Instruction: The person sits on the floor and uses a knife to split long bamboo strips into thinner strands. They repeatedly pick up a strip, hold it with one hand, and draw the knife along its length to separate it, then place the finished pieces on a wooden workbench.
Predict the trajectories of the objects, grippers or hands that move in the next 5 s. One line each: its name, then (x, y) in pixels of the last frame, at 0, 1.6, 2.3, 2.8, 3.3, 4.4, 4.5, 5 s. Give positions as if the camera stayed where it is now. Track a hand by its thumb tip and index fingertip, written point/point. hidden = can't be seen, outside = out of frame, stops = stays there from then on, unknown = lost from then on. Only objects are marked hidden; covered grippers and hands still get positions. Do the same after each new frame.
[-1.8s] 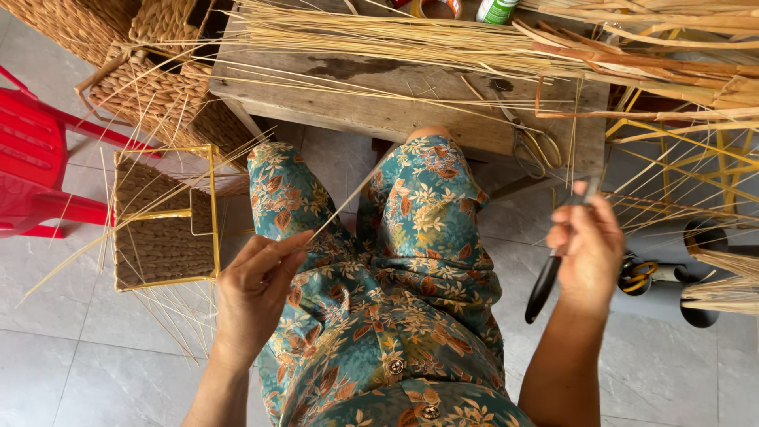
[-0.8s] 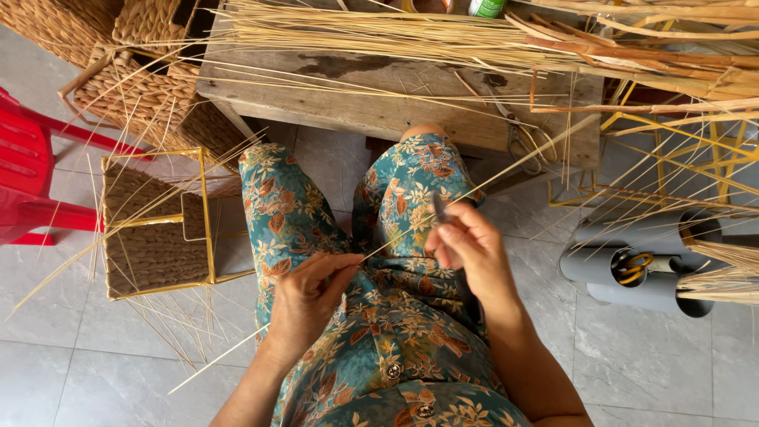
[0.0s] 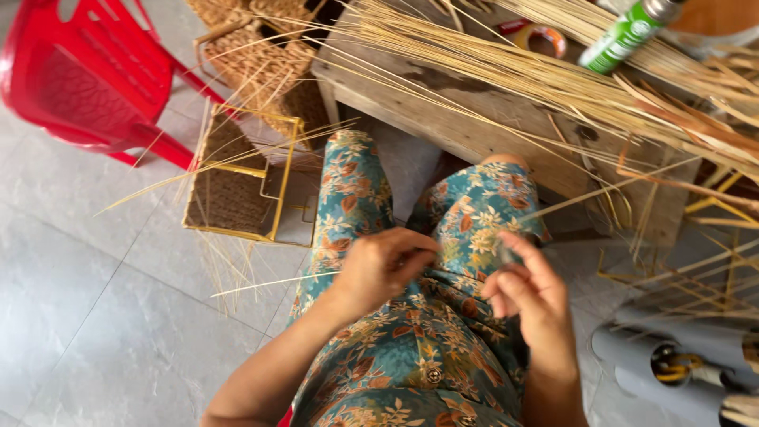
knife with black handle: (510, 273) (553, 287) (542, 295) (496, 271) (501, 273) (595, 290) (602, 292) (638, 312)
thin pale bamboo strip: (436, 246) (408, 257) (437, 228) (462, 204) (477, 225) (425, 222) (419, 220) (378, 210)
left hand: (429, 256)/(434, 246) (397, 261)/(404, 253) (148, 57)/(162, 59) (435, 204)/(436, 202) (446, 229)/(443, 226) (381, 221)/(379, 221) (375, 219)/(373, 219) (353, 210)/(352, 210)
right hand: (508, 275)/(507, 241) (567, 254)/(567, 237) (553, 268)/(558, 232) (494, 255)/(496, 212) (499, 247)/(501, 220) (618, 259)/(623, 234) (627, 264)/(632, 238) (680, 285)/(703, 263)

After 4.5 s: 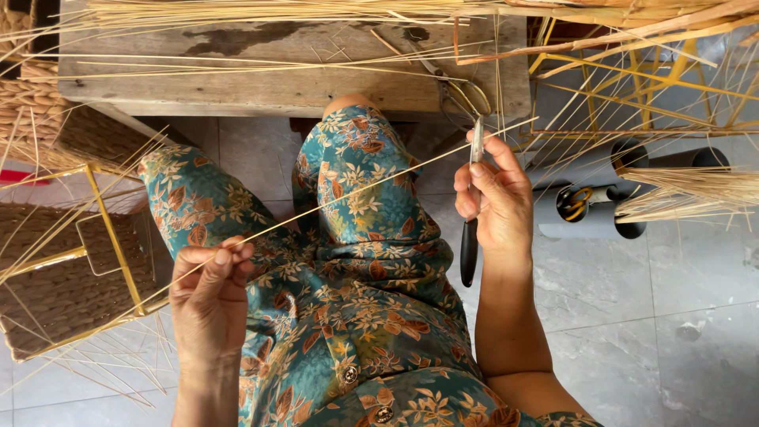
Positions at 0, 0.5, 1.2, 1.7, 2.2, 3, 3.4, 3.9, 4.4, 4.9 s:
knife with black handle: (472, 202) (511, 200) (371, 255) (395, 235) (435, 218) (509, 206) (441, 240) (399, 236) (462, 216) (519, 208)
thin pale bamboo strip: (261, 234) (218, 244) (259, 253) (280, 242) (263, 240) (234, 237) (239, 229) (280, 233) (256, 239) (130, 251)
left hand: (219, 256)/(217, 257) (186, 262)/(184, 263) (265, 252)/(256, 251) (259, 258)/(249, 260) (222, 263)/(212, 264) (191, 257)/(185, 262) (226, 240)/(223, 245) (251, 249)/(246, 250) (209, 260)/(203, 262) (106, 254)/(106, 260)
right hand: (477, 165)/(474, 135) (530, 158)/(540, 127) (354, 235)/(341, 195) (379, 213)/(372, 183) (429, 187)/(425, 158) (525, 167)/(531, 139) (435, 205)/(435, 158) (388, 212)/(383, 181) (462, 184)/(457, 158) (533, 170)/(559, 132)

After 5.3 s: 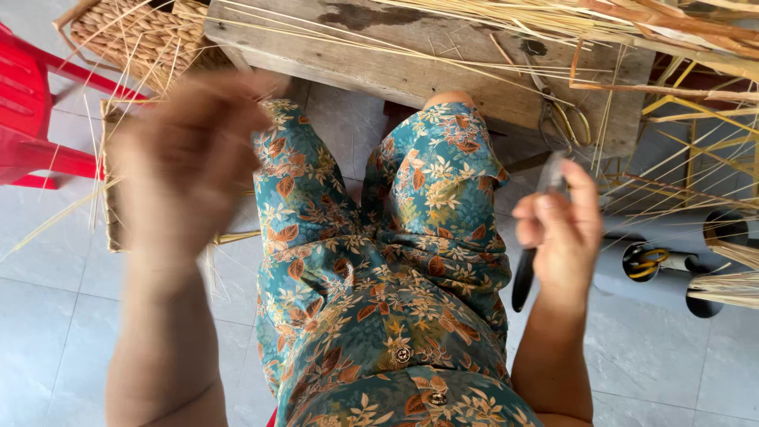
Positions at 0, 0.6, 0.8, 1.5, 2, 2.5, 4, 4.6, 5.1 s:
knife with black handle: (537, 230) (458, 243) (468, 238) (525, 235) (579, 237) (599, 248) (541, 225) (477, 188) (474, 179)
thin pale bamboo strip: (310, 189) (434, 206) (443, 204) (419, 207) (377, 211) (253, 169) (129, 186) (137, 177) (137, 177)
left hand: (246, 125)/(255, 115) (409, 220)/(411, 206) (401, 223)/(404, 212) (347, 224)/(350, 217) (305, 220)/(307, 215) (210, 198)/(210, 190) (132, 180)/(128, 180) (242, 63)/(235, 49) (395, 22)/(396, 15)
right hand: (545, 199)/(557, 164) (447, 226)/(444, 197) (459, 222)/(457, 194) (528, 206)/(531, 177) (595, 205)/(600, 176) (618, 208)/(646, 182) (550, 181)/(551, 163) (489, 143)/(493, 124) (488, 140)/(500, 119)

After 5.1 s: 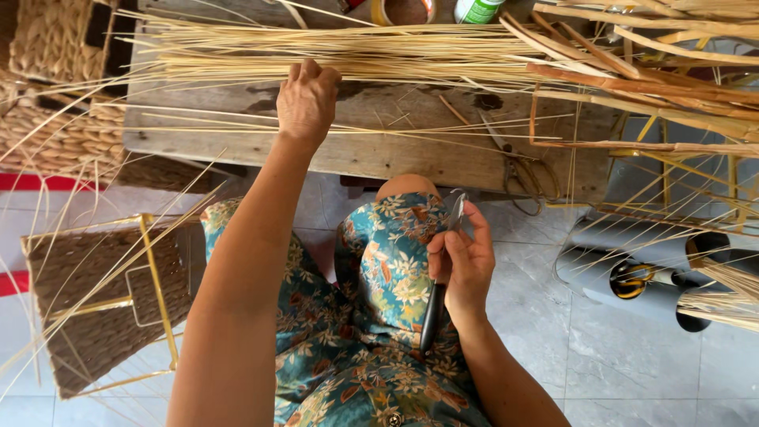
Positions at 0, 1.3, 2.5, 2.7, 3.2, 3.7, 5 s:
knife with black handle: (441, 273) (445, 279) (459, 362) (437, 384) (436, 420) (482, 408) (568, 399)
long pale bamboo strip: hidden hidden (354, 318) (420, 326) (419, 371) (413, 382) (338, 348)
left hand: (333, 88)/(333, 80) (329, 10)/(320, 19) (296, 380)/(301, 363) (298, 421)/(303, 400) outside/(349, 414) outside (258, 422)/(263, 404)
right hand: (450, 229)/(460, 199) (454, 229)/(455, 199) (452, 348)/(441, 290) (423, 373)/(412, 329) (421, 407)/(412, 365) (475, 394)/(473, 346) (582, 372)/(608, 306)

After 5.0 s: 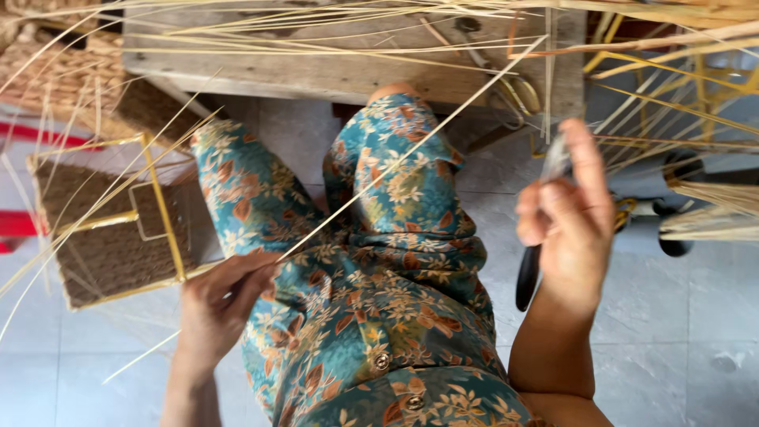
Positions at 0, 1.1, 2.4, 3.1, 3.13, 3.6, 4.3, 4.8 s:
knife with black handle: (540, 222) (471, 233) (520, 227) (447, 236) (450, 233) (503, 225) (559, 210) (385, 252)
long pale bamboo strip: (338, 213) (392, 222) (364, 188) (397, 210) (399, 209) (362, 233) (276, 218) (394, 191)
left hand: (267, 272)/(272, 257) (298, 275)/(304, 262) (292, 256)/(298, 244) (307, 272)/(314, 259) (305, 273)/(312, 260) (280, 278)/(285, 269) (251, 256)/(254, 243) (342, 239)/(339, 227)
right hand: (549, 189)/(568, 131) (461, 212)/(449, 184) (521, 188)/(536, 136) (435, 218)/(431, 184) (438, 216)/(435, 182) (498, 195)/(497, 163) (566, 170)/(575, 131) (373, 244)/(359, 212)

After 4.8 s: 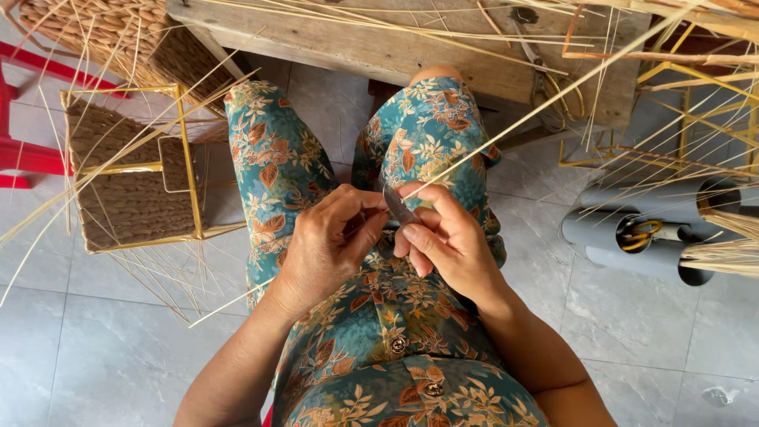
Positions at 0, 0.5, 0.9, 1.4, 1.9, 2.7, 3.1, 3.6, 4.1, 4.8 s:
knife with black handle: (421, 237) (495, 220) (537, 227) (443, 236) (493, 222) (479, 216) (450, 231) (552, 208) (428, 240) (523, 213)
long pale bamboo strip: (441, 176) (457, 182) (421, 162) (456, 173) (468, 177) (468, 161) (461, 170) (466, 170) (439, 180) (476, 172)
left hand: (382, 218)/(380, 205) (346, 231)/(346, 225) (348, 213)/(352, 204) (384, 219)/(387, 207) (364, 231)/(367, 221) (360, 219)/(364, 212) (362, 227)/(363, 219) (338, 234)/(344, 227) (373, 229)/(383, 222) (351, 238)/(361, 231)
right hand: (410, 227)/(400, 193) (490, 195)/(490, 163) (532, 195)/(543, 144) (432, 220)/(424, 185) (490, 195)/(490, 163) (461, 199)/(459, 156) (438, 211)/(432, 176) (554, 171)/(564, 125) (417, 229)/(409, 196) (520, 181)/(528, 138)

